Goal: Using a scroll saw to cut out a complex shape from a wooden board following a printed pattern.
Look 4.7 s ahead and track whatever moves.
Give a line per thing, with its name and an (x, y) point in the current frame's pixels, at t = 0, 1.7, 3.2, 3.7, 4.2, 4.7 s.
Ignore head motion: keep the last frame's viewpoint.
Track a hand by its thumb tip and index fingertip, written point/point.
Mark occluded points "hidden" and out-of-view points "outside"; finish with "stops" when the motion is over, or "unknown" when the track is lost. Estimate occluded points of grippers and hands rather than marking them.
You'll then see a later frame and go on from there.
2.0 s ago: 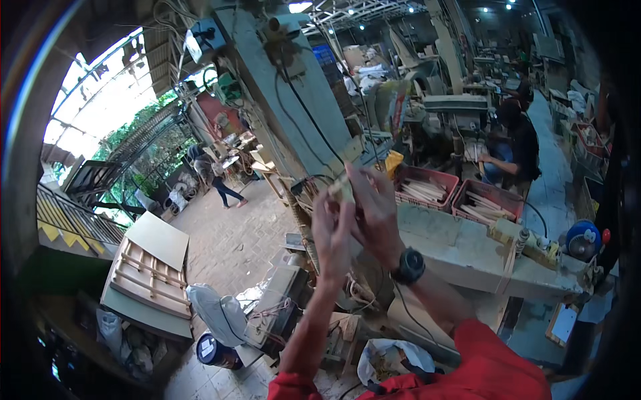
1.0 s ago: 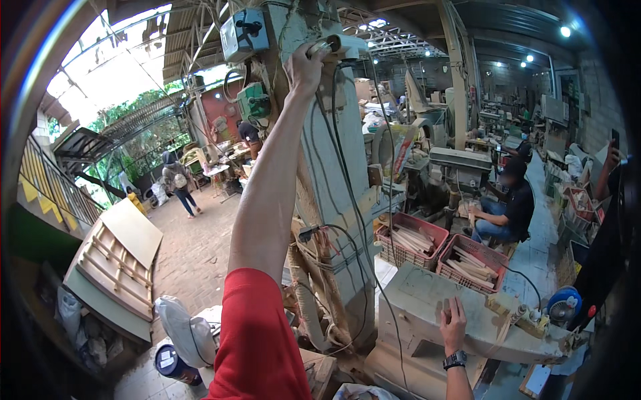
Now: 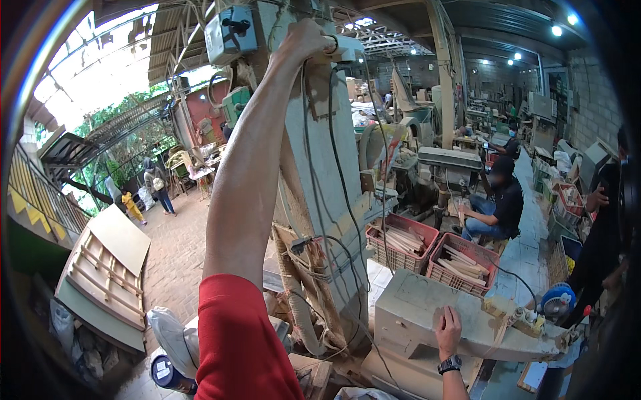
left hand: (334, 42)/(325, 40) outside unknown
right hand: (443, 319)/(447, 307) outside (550, 359)/(548, 358) (532, 356)/(526, 351) (535, 353)/(528, 351) (530, 360)/(525, 354)

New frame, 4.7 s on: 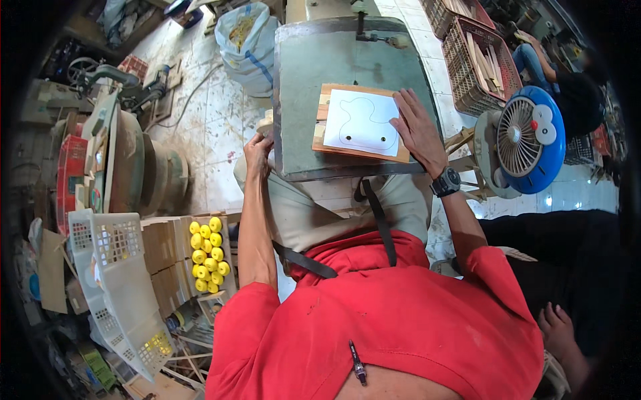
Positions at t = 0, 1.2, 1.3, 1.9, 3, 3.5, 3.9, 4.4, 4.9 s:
left hand: (270, 134)/(269, 133) (287, 122)/(282, 110) (294, 109)/(285, 96) (333, 136)/(317, 109) (346, 161)/(323, 124) (342, 163)/(320, 126) (343, 164)/(320, 125) (348, 162)/(322, 124) (348, 161)/(319, 122)
right hand: (393, 118)/(398, 94) (414, 108)/(416, 89) (414, 108)/(415, 92) (398, 109)/(401, 91) (415, 122)/(414, 106) (416, 120)/(413, 104) (410, 124)/(412, 108) stops

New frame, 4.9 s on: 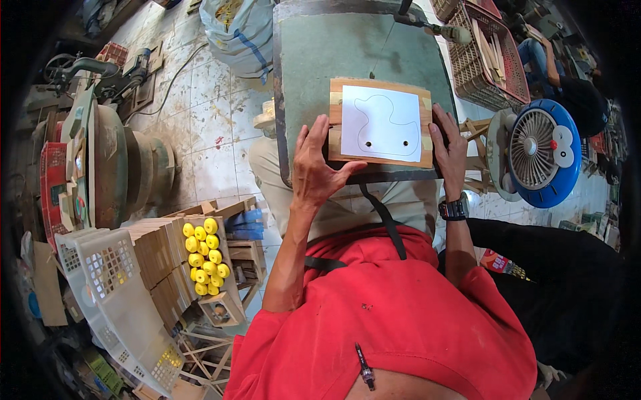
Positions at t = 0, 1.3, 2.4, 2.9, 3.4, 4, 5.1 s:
wooden board with printed duck pattern: (381, 123) (473, 181) (386, 124) stops
left hand: (361, 162)/(331, 119) (477, 272)/(492, 287) (351, 147)/(343, 128) (345, 146)/(337, 130) stops
right hand: (431, 125)/(435, 107) (470, 128)/(426, 107) (434, 121)/(440, 102) stops

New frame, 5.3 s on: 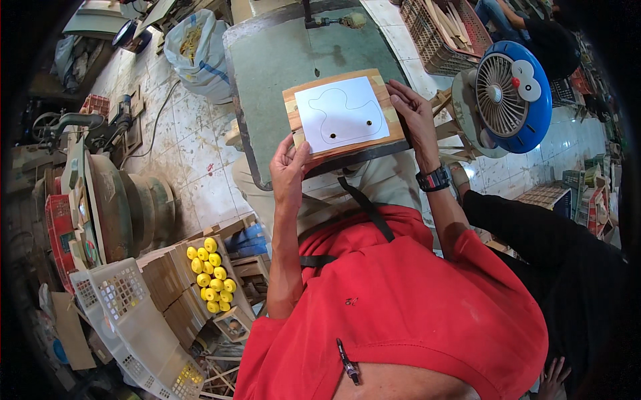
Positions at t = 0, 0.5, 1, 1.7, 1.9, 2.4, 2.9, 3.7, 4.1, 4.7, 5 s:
left hand: (303, 143)/(298, 131) (302, 142)/(298, 131) (305, 143)/(299, 131) (305, 142)/(300, 131) (305, 142)/(299, 131) (306, 141)/(299, 130) (306, 143)/(298, 130) (313, 138)/(298, 128) (315, 142)/(296, 131) (308, 133)/(297, 124) (290, 131)/(283, 122)

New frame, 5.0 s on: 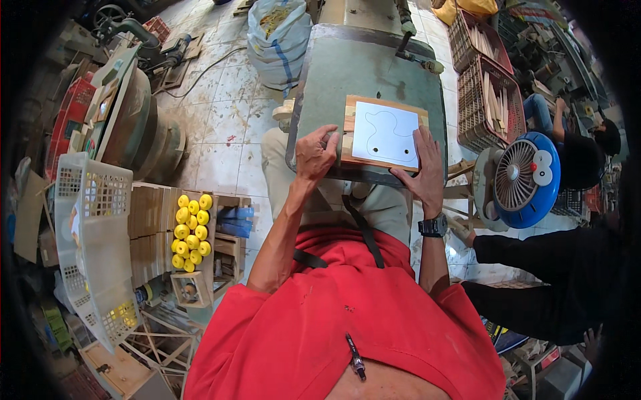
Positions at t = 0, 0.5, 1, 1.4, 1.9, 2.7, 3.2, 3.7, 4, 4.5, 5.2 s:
wooden board with printed duck pattern: (386, 135) (386, 134) (388, 133) (387, 133) (387, 134) (386, 135) (387, 133) (395, 122) (394, 120) (387, 129) (384, 134)
left hand: (336, 132)/(333, 122) (291, 127)/(277, 120) (296, 118)/(279, 111) (293, 118)/(277, 112) (290, 121)/(276, 113) (284, 118)/(271, 109) (371, 166)/(362, 133) (369, 111)/(351, 105) (370, 109)/(352, 104) (371, 147)/(350, 125) (367, 169)/(351, 107)
right hand: (391, 169)/(416, 129) (393, 169)/(424, 128) (393, 168)/(433, 126) (395, 166)/(435, 125) (412, 158)/(443, 129) (402, 162)/(425, 133) (404, 158)/(427, 130) (461, 116)/(438, 114) (456, 111)/(435, 121) (426, 137)/(429, 129) (387, 172)/(407, 131)

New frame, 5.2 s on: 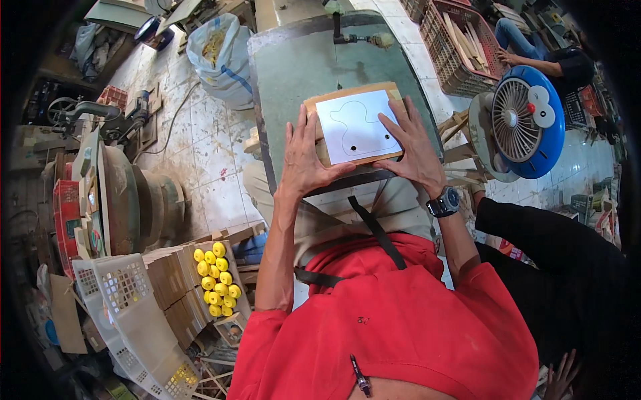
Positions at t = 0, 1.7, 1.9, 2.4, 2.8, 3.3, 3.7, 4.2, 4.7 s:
wooden board with printed duck pattern: (358, 126) (358, 124) (365, 138) (366, 151) (370, 140) (359, 122) (356, 116) stops
left hand: (353, 169)/(313, 111) (352, 168)/(328, 139) (353, 182)/(337, 151) (356, 182)/(321, 154) (371, 194)/(331, 125) (347, 174)/(333, 112) (339, 170)/(331, 105) (334, 166)/(330, 101) (333, 161)/(331, 99)
right hand: (376, 163)/(380, 113) (401, 101)/(397, 84) (385, 109)/(386, 90) (391, 190)/(392, 178) (390, 154)/(396, 126) (366, 167)/(362, 111) (360, 157)/(366, 103) stops

